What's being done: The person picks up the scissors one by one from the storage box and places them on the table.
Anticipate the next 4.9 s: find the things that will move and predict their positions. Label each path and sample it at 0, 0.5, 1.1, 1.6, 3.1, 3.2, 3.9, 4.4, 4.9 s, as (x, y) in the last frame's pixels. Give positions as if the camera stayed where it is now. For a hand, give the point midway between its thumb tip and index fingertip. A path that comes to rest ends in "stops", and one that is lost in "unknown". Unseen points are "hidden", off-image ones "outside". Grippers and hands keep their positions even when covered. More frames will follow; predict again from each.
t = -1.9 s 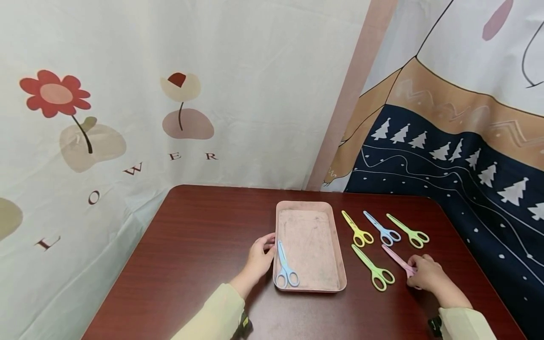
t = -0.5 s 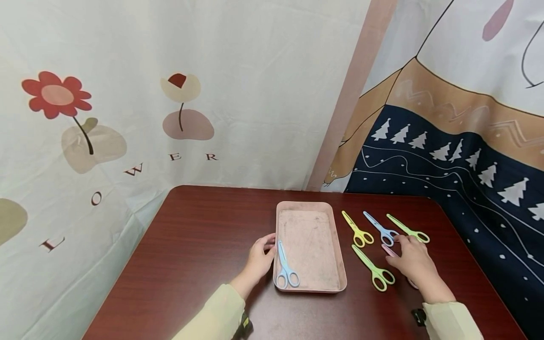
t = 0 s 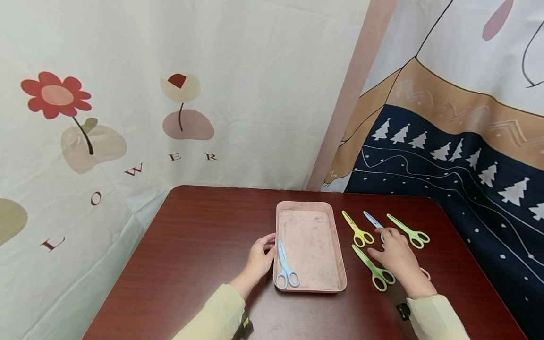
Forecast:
right hand: (366, 241) (346, 235) (316, 233) (297, 239) (275, 266) (276, 267) (275, 274) (278, 275) (284, 276)

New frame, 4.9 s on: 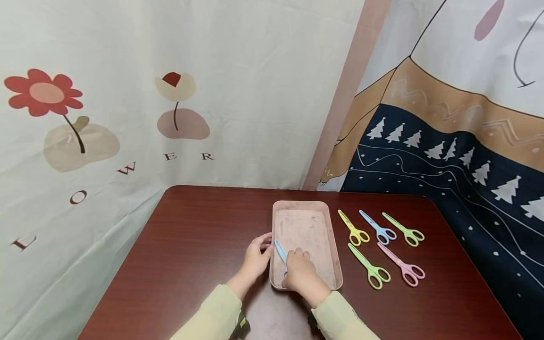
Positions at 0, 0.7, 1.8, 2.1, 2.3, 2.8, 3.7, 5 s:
light blue scissors: (285, 260) (290, 260) (298, 253) (301, 250) (303, 249) (311, 244) (329, 236) (363, 236)
right hand: (280, 274) (286, 274) (294, 264) (297, 262) (299, 261) (305, 255) (323, 245) (358, 247)

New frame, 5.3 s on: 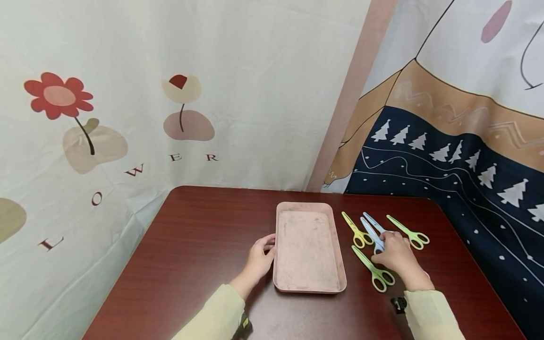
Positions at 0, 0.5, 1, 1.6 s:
light blue scissors: (377, 240) (390, 241) (400, 243) hidden
right hand: (371, 251) (386, 253) (396, 254) unknown

